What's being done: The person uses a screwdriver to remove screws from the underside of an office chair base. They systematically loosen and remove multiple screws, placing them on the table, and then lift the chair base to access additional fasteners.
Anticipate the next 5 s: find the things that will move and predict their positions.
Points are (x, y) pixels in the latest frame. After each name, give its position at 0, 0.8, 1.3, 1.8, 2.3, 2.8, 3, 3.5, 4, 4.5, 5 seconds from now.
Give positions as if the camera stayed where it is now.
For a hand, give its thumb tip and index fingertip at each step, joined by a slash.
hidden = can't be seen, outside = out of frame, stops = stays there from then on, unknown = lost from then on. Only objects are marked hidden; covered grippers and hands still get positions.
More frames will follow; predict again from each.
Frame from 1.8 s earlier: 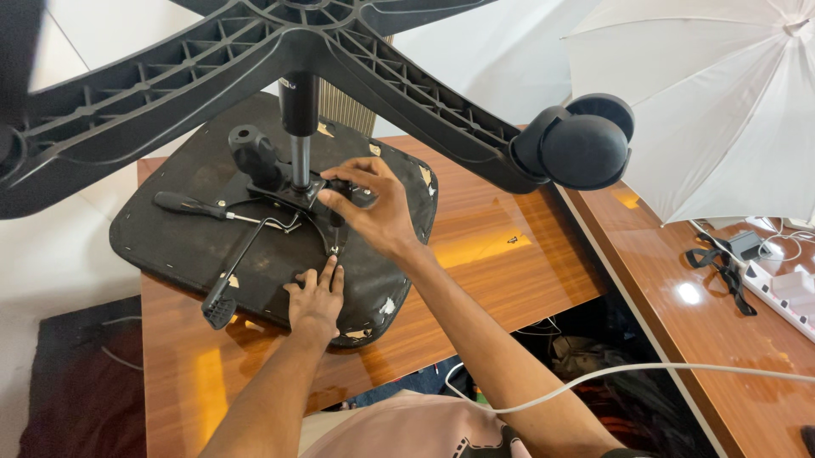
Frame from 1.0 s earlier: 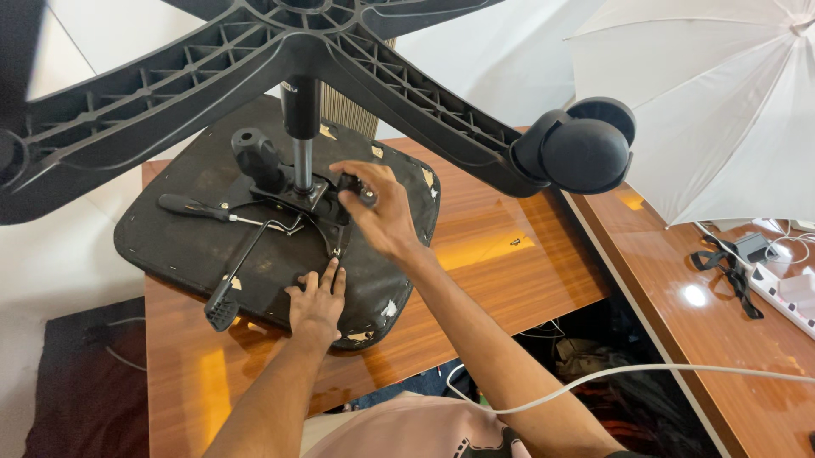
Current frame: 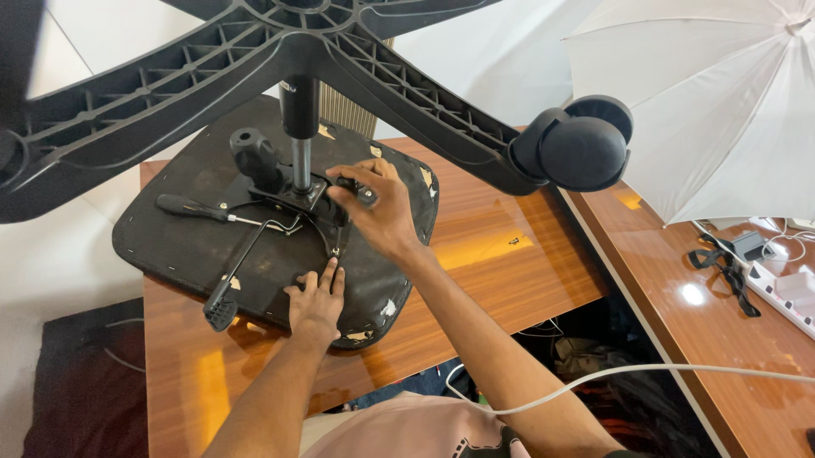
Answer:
right hand: (341, 195)/(333, 170) (342, 203)/(330, 175) (338, 198)/(333, 174) (344, 198)/(330, 172) (353, 195)/(331, 167) (352, 192)/(334, 170) (336, 197)/(336, 180) (340, 197)/(343, 173) (348, 193)/(337, 171) (351, 195)/(333, 172) (359, 192)/(342, 168)

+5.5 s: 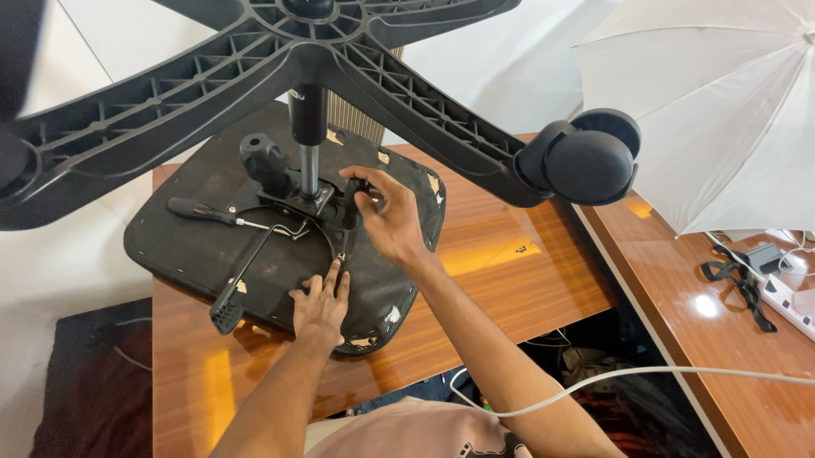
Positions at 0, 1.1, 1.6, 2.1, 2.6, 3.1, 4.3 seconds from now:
stubby black-handled screwdriver: (350, 209) (354, 212) (363, 213) (422, 224) (386, 218) (367, 220) (352, 221)
right hand: (358, 200)/(344, 172) (363, 201)/(345, 174) (383, 204)/(363, 176) (432, 214)/(431, 189) (385, 199)/(395, 175) (370, 201)/(380, 178) (361, 216)/(346, 187)

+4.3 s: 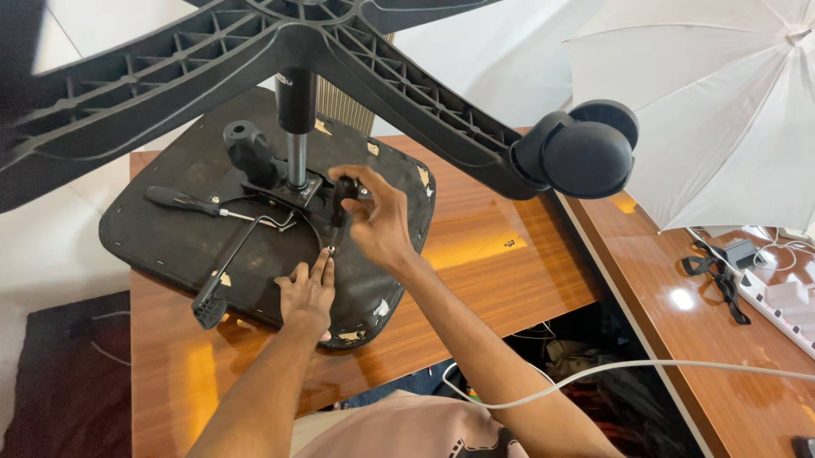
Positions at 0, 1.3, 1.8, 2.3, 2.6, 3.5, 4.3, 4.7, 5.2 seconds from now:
stubby black-handled screwdriver: (340, 209) (363, 218) (360, 209) (353, 215) (350, 218) (353, 215) (348, 217) (346, 214) (352, 221)
left hand: (322, 341)/(326, 257) (323, 340)/(327, 257) (323, 340)/(329, 254) (321, 339)/(329, 254) (323, 341)/(333, 255) (320, 336)/(329, 254) (322, 323)/(332, 252) (328, 336)/(332, 250) (329, 339)/(335, 252)
right hand: (349, 203)/(334, 173) (371, 205)/(374, 192) (360, 203)/(378, 179) (349, 211)/(362, 182) (343, 224)/(354, 191) (349, 215)/(359, 179) (355, 215)/(345, 178) (357, 211)/(341, 175) (358, 217)/(346, 186)

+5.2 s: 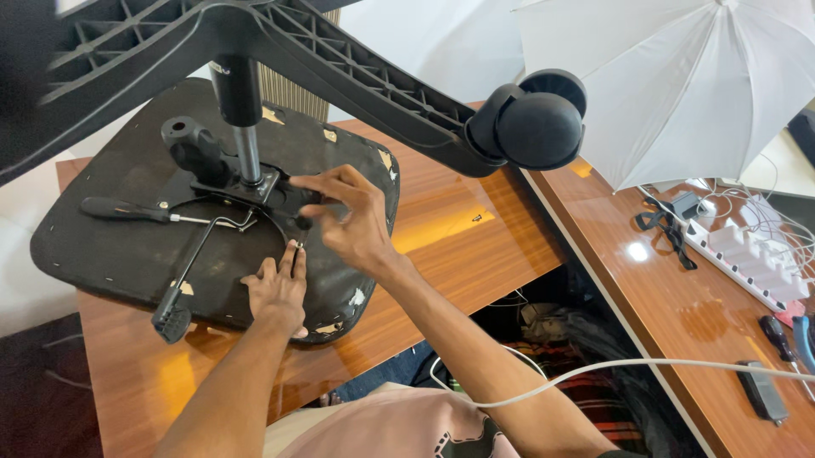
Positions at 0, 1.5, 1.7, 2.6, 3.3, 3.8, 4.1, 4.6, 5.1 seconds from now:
stubby black-handled screwdriver: (307, 215) (300, 213) (300, 215) (333, 201) (369, 191) (374, 198) (351, 219) (319, 247) (274, 276)
small metal screw: (299, 246) (291, 247) (291, 247) (310, 243) (327, 244) (327, 244) (327, 244) hidden hidden
left hand: (301, 338)/(298, 248) (298, 339)/(295, 248) (298, 340)/(294, 248) (297, 341)/(307, 244) (281, 321)/(324, 259) (294, 313)/(298, 277) (302, 351)/(306, 309) (290, 362)/(276, 310) (277, 381)/(269, 311)
right hand: (313, 210)/(297, 178) (323, 210)/(295, 180) (318, 210)/(295, 182) (342, 178)/(351, 152) (366, 166)/(382, 146) (377, 171)/(387, 154) (349, 196)/(361, 176) (323, 230)/(332, 203) (272, 264)/(283, 237)

